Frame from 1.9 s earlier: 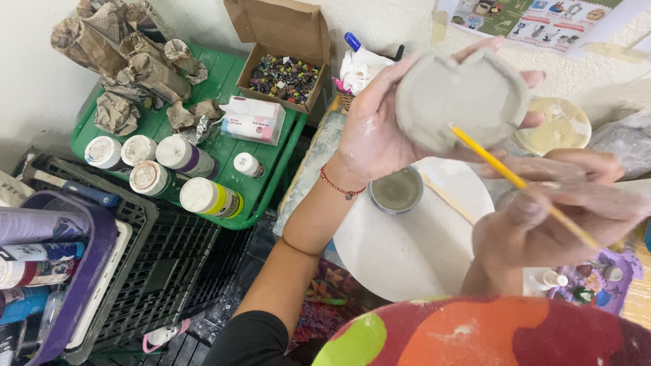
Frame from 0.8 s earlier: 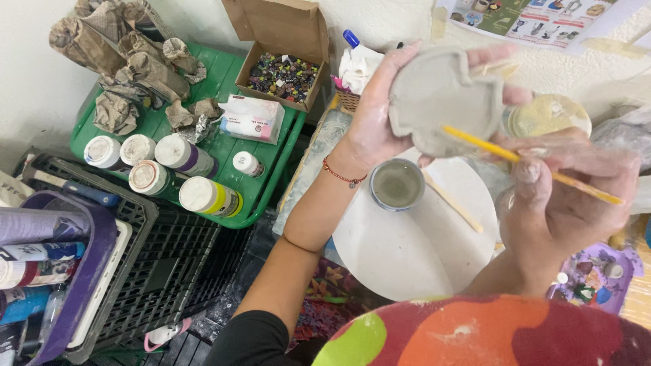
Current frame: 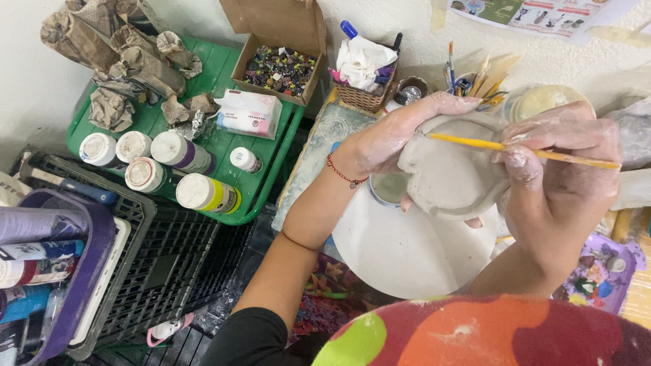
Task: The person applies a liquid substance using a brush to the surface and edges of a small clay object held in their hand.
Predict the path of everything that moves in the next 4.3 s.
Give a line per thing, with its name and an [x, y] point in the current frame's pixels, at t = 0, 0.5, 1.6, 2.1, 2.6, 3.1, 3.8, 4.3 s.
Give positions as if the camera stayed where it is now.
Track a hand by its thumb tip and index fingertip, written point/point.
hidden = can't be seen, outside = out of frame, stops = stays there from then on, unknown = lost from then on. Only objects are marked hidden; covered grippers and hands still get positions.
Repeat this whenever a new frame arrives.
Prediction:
gray clay dish: [455, 166] [456, 166] [454, 163] [452, 155] stops
yellow paintbrush: [523, 150] [542, 150] [527, 156] [542, 151] [522, 150] [541, 146] [518, 147] [534, 146]
left hand: [457, 101]/[489, 106] [447, 107]/[480, 108] [445, 102]/[478, 105] [440, 87]/[478, 91] [445, 81]/[492, 110] [441, 86]/[478, 87] [443, 86]/[488, 111] [436, 92]/[473, 94]
right hand: [509, 140]/[531, 150] [537, 149]/[550, 152] [516, 145]/[536, 142] [536, 140]/[544, 136] [514, 143]/[528, 146] [534, 133]/[546, 136] [507, 144]/[522, 146] [523, 132]/[537, 135]

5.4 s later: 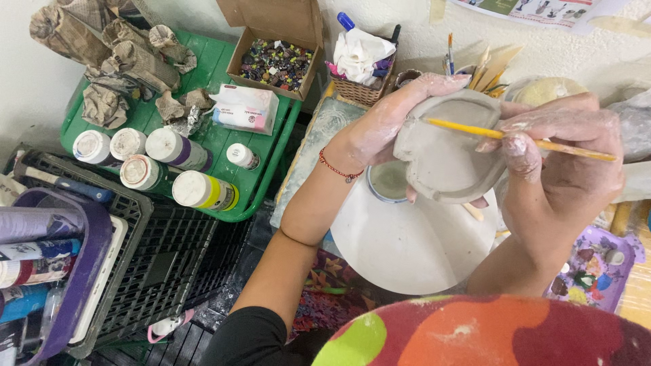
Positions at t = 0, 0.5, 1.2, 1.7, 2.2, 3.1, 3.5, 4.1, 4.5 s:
gray clay dish: [452, 146] [454, 152] [454, 131] [459, 122] [453, 94] [459, 74] [422, 49] [441, 64] [471, 83]
yellow paintbrush: [519, 139] [543, 138] [551, 137] [544, 137] [571, 138] [541, 115] [446, 182] [502, 177] [511, 129]
left hand: [438, 80]/[477, 84] [436, 87]/[472, 88] [443, 61]/[513, 89] [435, 56]/[517, 66] [414, 45]/[486, 25] [392, 51]/[463, 26] [357, 29]/[396, 14] [387, 29]/[459, 10] [404, 60]/[485, 8]
right hand: [510, 127]/[529, 134] [529, 122]/[540, 127] [555, 125]/[572, 128] [546, 134]/[576, 138] [567, 139]/[587, 136] [571, 114]/[561, 125] [436, 180]/[444, 176] [517, 179]/[507, 172] [524, 134]/[537, 140]

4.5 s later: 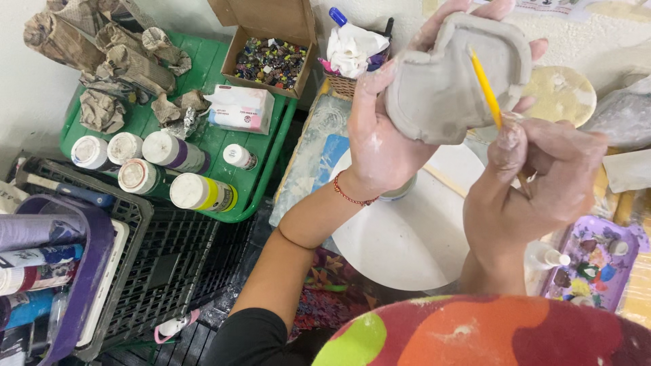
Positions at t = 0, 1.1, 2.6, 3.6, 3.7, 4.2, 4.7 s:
gray clay dish: [458, 79] [463, 90] [454, 93] [455, 94] [459, 95] [451, 87] [446, 90]
yellow paintbrush: [500, 124] [459, 122] [501, 129] [486, 124] [479, 123] [443, 128] [503, 142]
left hand: [388, 58]/[469, 2] [395, 82]/[469, 13] [392, 61]/[474, 14] [393, 62]/[475, 21] [396, 63]/[479, 17] [386, 59]/[469, 9] [383, 59]/[465, 17]
right hand: [514, 130]/[527, 135] [447, 143]/[463, 137] [503, 141]/[519, 146] [485, 149]/[502, 145] [473, 143]/[490, 145] [429, 139]/[441, 138] [502, 139]/[527, 148]

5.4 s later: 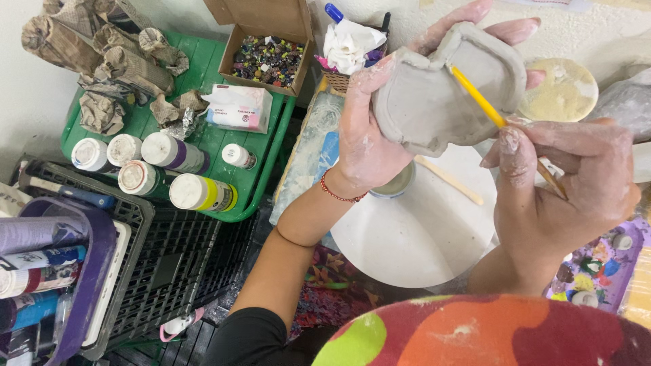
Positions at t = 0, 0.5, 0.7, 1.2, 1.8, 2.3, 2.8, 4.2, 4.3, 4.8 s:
gray clay dish: [449, 88] [442, 88] [439, 81] [442, 83] [446, 86] [450, 89] [450, 91] [447, 85] [447, 85] [422, 95]
yellow paintbrush: [507, 130] [468, 138] [452, 140] [466, 134] [478, 135] [488, 138] [485, 143] [473, 128] [488, 126] [578, 72]
left hand: [387, 59]/[475, 13] [382, 54]/[467, 10] [375, 49]/[458, 10] [378, 50]/[460, 11] [387, 53]/[469, 16] [388, 62]/[471, 25] [391, 63]/[474, 28] [365, 77]/[441, 5] [362, 82]/[442, 2] [342, 50]/[446, 1]
right hand: [517, 147]/[536, 146] [452, 145]/[478, 145] [447, 145]/[460, 156] [456, 140]/[472, 147] [473, 140]/[494, 147] [483, 142]/[512, 142] [481, 150]/[505, 149] [496, 150]/[519, 147] [518, 147]/[535, 146] [583, 101]/[580, 104]

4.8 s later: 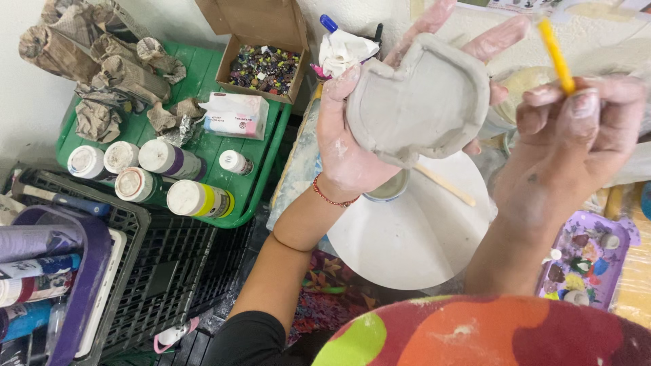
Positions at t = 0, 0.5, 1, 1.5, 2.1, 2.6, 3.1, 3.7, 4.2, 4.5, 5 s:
gray clay dish: [418, 101] [412, 102] [409, 103] [410, 100] [408, 97] [403, 92] [396, 87] [400, 94] [394, 89] [392, 86] [388, 85]
yellow paintbrush: [565, 79] [544, 79] [545, 81] [547, 81] [546, 80] [544, 80] [532, 74] [524, 70] [518, 67] [517, 67] [539, 71]
left hand: [342, 58]/[440, 12] [337, 61]/[446, 12] [333, 65]/[440, 27] [336, 62]/[441, 25] [333, 59]/[440, 19] [332, 51]/[427, 15] [330, 46]/outside [328, 56]/[438, 9] [324, 51]/[431, 3] [327, 46]/[424, 7] [322, 40]/outside
right hand: [570, 106]/[567, 110] [558, 96]/[558, 103] [561, 87]/[564, 98] [563, 91]/[567, 102] [563, 87]/[568, 99] [567, 91]/[571, 100] [540, 96]/[549, 86] [526, 81]/[537, 84] [526, 80]/[534, 83] [527, 77]/[535, 81] [548, 87]/[550, 83]

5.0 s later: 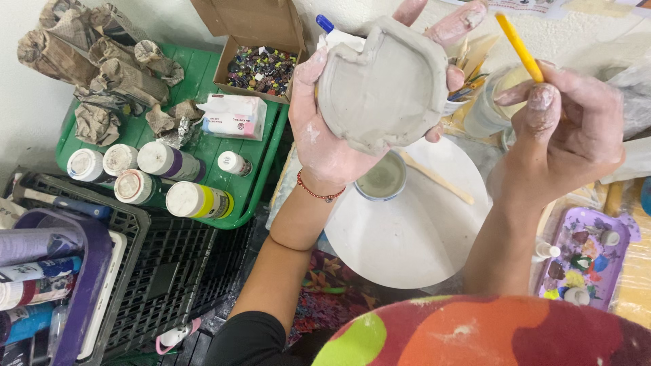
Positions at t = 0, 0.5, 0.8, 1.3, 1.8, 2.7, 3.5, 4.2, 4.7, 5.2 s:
gray clay dish: [382, 85] [388, 86] [389, 85] [391, 83] [391, 81] [391, 76] [391, 78] [411, 89] [422, 93] [421, 93]
yellow paintbrush: [534, 71] [525, 70] [525, 68] [524, 68] [521, 67] [509, 66] [524, 85] [436, 120] [431, 125] [418, 131]
left hand: [316, 42]/[418, 0] [318, 50]/[416, 17] [320, 46]/[422, 1] [323, 50]/[413, 16] [322, 56]/[373, 44] [321, 42]/outside [319, 61]/outside [343, 98]/[404, 10] [366, 110]/[425, 25] [362, 109]/[425, 21]
right hand: [543, 87]/[545, 83] [537, 85]/[542, 77] [538, 84]/[542, 77] [535, 81]/[539, 70] [534, 80]/[534, 72] [519, 77]/[523, 71] [543, 104]/[534, 101] [437, 134]/[454, 137] [431, 149]/[437, 147] [406, 145]/[411, 142]

